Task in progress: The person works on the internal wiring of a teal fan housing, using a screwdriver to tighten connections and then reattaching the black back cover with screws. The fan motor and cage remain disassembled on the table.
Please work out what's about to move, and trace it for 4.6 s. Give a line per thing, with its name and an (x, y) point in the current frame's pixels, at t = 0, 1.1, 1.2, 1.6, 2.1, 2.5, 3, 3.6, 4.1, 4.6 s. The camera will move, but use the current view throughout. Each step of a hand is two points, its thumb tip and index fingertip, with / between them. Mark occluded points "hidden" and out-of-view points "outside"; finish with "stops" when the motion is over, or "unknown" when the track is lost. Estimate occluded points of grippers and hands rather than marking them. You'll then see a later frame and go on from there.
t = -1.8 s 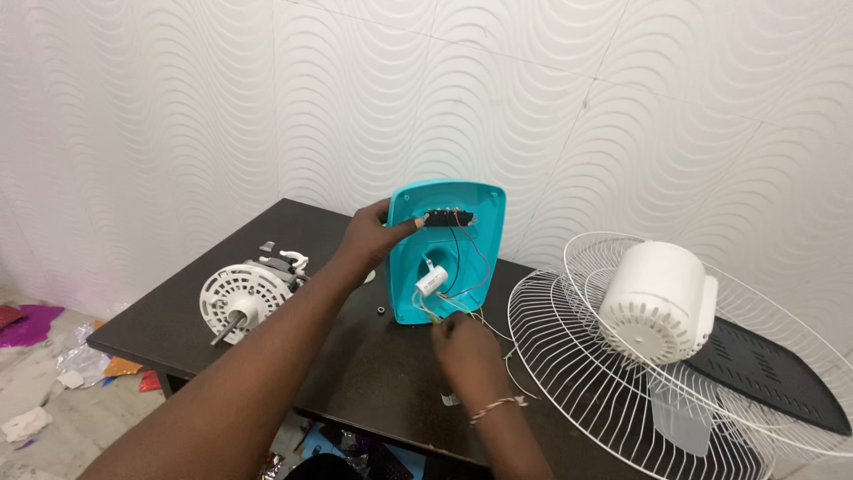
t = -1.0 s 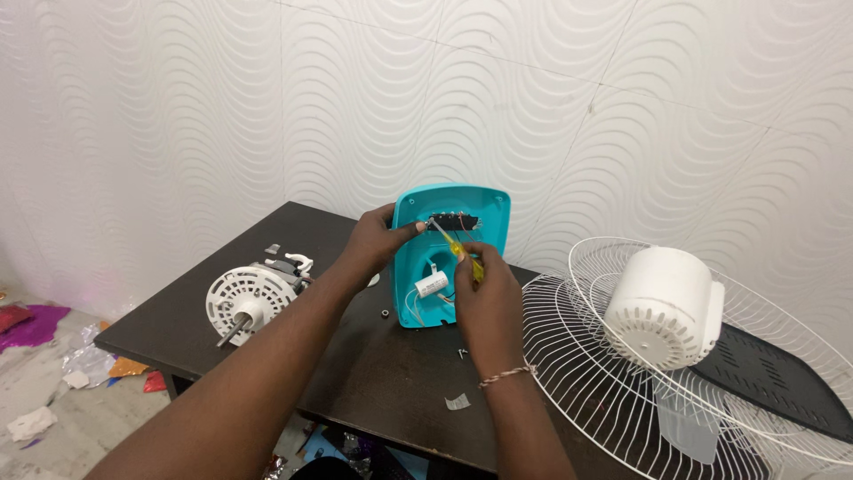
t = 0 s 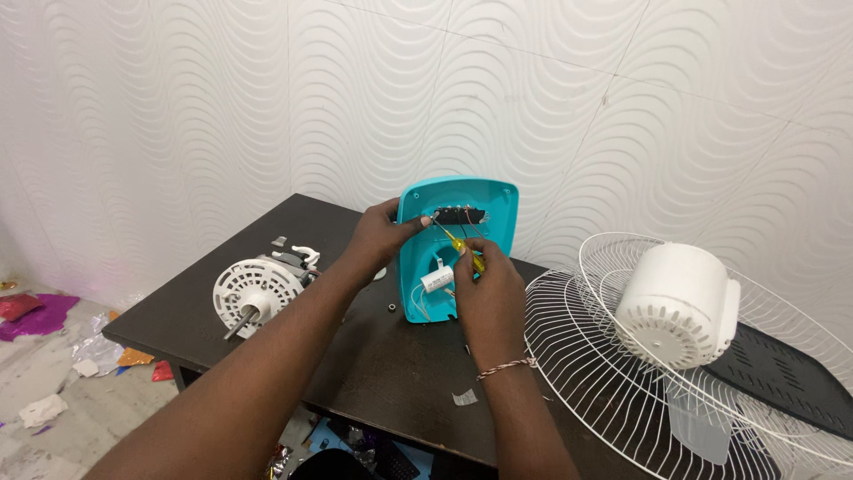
yellow screwdriver: (462, 248) (460, 244) (460, 245) (459, 245) (459, 246) (452, 250) (456, 247) (454, 257) (459, 299) (442, 343)
left hand: (427, 221)/(418, 209) (427, 223)/(415, 207) (425, 223)/(417, 209) (426, 223)/(414, 209) (426, 223)/(413, 208) (424, 223)/(415, 208) (424, 225)/(415, 208) (423, 229)/(411, 206) (424, 232)/(405, 195) (418, 253)/(385, 200)
right hand: (462, 252)/(469, 246) (457, 244)/(470, 251) (457, 244)/(465, 256) (452, 250)/(468, 245) (450, 247)/(464, 256) (445, 256)/(465, 251) (447, 246)/(457, 255) (444, 260)/(464, 265) (453, 305)/(466, 301) (442, 351)/(450, 341)

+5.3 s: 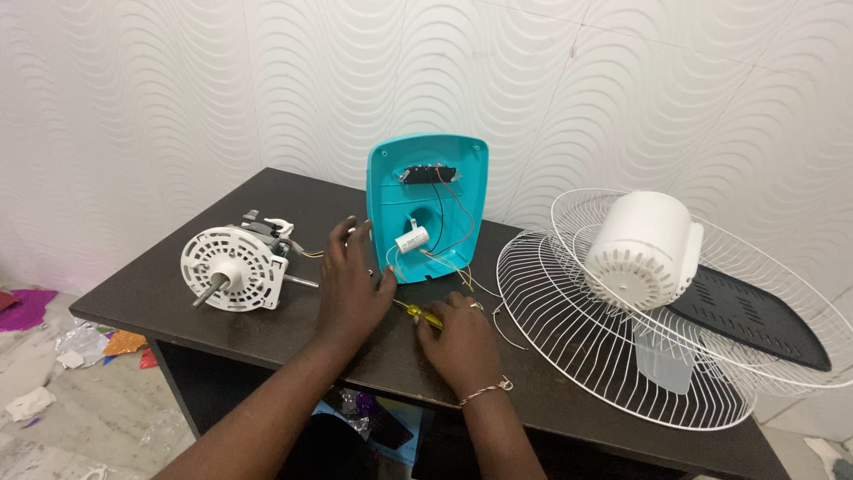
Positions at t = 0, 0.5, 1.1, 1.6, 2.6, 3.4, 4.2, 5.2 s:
left hand: (388, 273)/(362, 225) (388, 271)/(381, 253) (413, 299)/(411, 288) (416, 301)/(415, 290) (416, 302)/(414, 290) (416, 304)/(414, 295) (427, 311)/(428, 305) (448, 297)/(446, 290)
right hand: (418, 323)/(431, 313) (420, 322)/(428, 310) (479, 299)/(477, 294) (534, 301)/(539, 292) (457, 306)/(451, 302) (457, 312)/(453, 306) (458, 312)/(456, 304) (450, 306)/(458, 295)

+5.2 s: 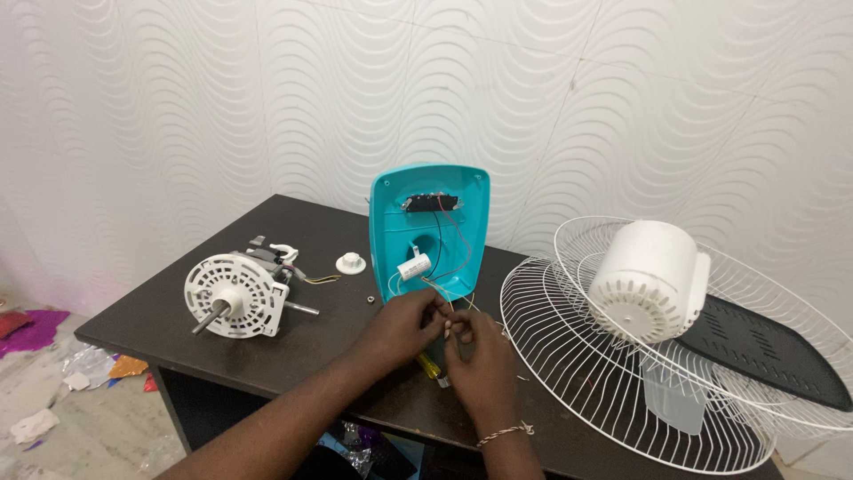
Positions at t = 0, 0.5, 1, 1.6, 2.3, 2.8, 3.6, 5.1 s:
small silver screw: (448, 321) (452, 323) (458, 317) (454, 316) (453, 319) (452, 319) (451, 320) (466, 240)
left hand: (444, 325)/(442, 318) (452, 314)/(449, 311) (446, 223)/(444, 213) (450, 216)/(446, 194) (442, 212)/(441, 201) (447, 216)/(438, 197) (450, 223)/(461, 165) (446, 223)/(450, 173)
right hand: (446, 335)/(454, 324) (451, 327)/(456, 318) (454, 326)/(461, 321) (451, 324)/(458, 320) (449, 324)/(456, 321) (448, 329)/(456, 324) (447, 329)/(455, 324) (466, 240)/(469, 236)

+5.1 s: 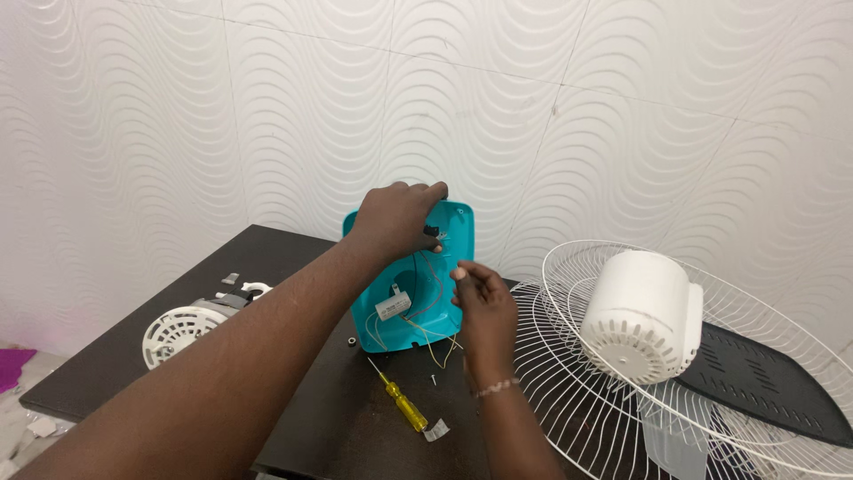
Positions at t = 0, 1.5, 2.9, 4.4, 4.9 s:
yellow screwdriver: (400, 399) (400, 399) (400, 399) (387, 395) (463, 299)
small silver screw: (454, 272) (440, 240) stops
right hand: (455, 273)/(458, 267) (444, 241)/(436, 248) (440, 239)/(435, 247) (391, 411)/(408, 408) (467, 300)/(477, 300)

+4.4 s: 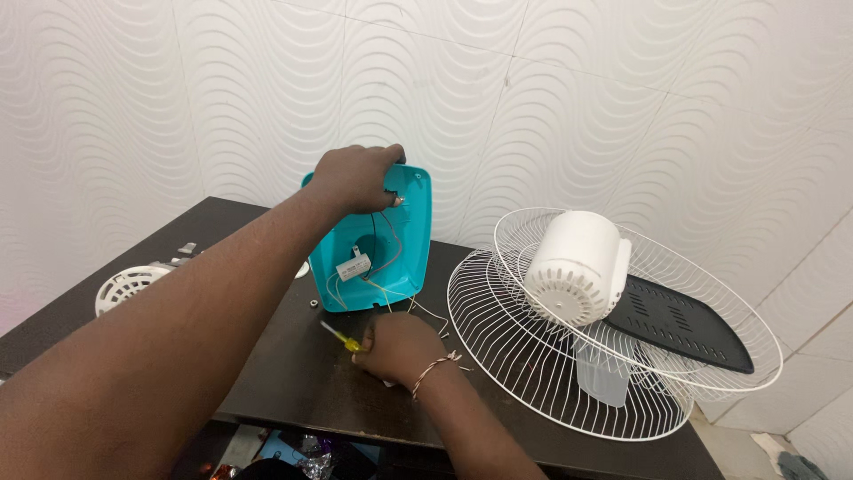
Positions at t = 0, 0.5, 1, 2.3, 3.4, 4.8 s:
yellow screwdriver: (350, 344) (421, 255) (426, 229) (428, 219) (426, 216) (417, 206)
right hand: (355, 361)/(372, 359) (424, 256)/(434, 257) (425, 230)/(436, 228) (427, 214)/(436, 225) (417, 217)/(439, 214) (420, 203)/(437, 216)

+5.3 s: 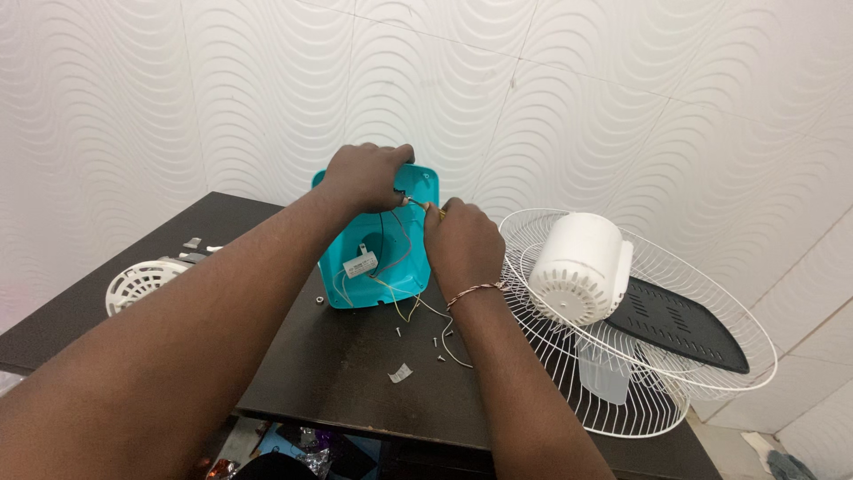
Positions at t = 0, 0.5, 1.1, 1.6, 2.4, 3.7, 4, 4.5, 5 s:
right hand: (428, 207)/(449, 225) (427, 208)/(445, 225) (429, 206)/(447, 221) (429, 211)/(446, 228) (433, 207)/(446, 232) (418, 205)/(433, 204) (421, 202)/(439, 219) (429, 210)/(442, 215) (432, 203)/(442, 227)

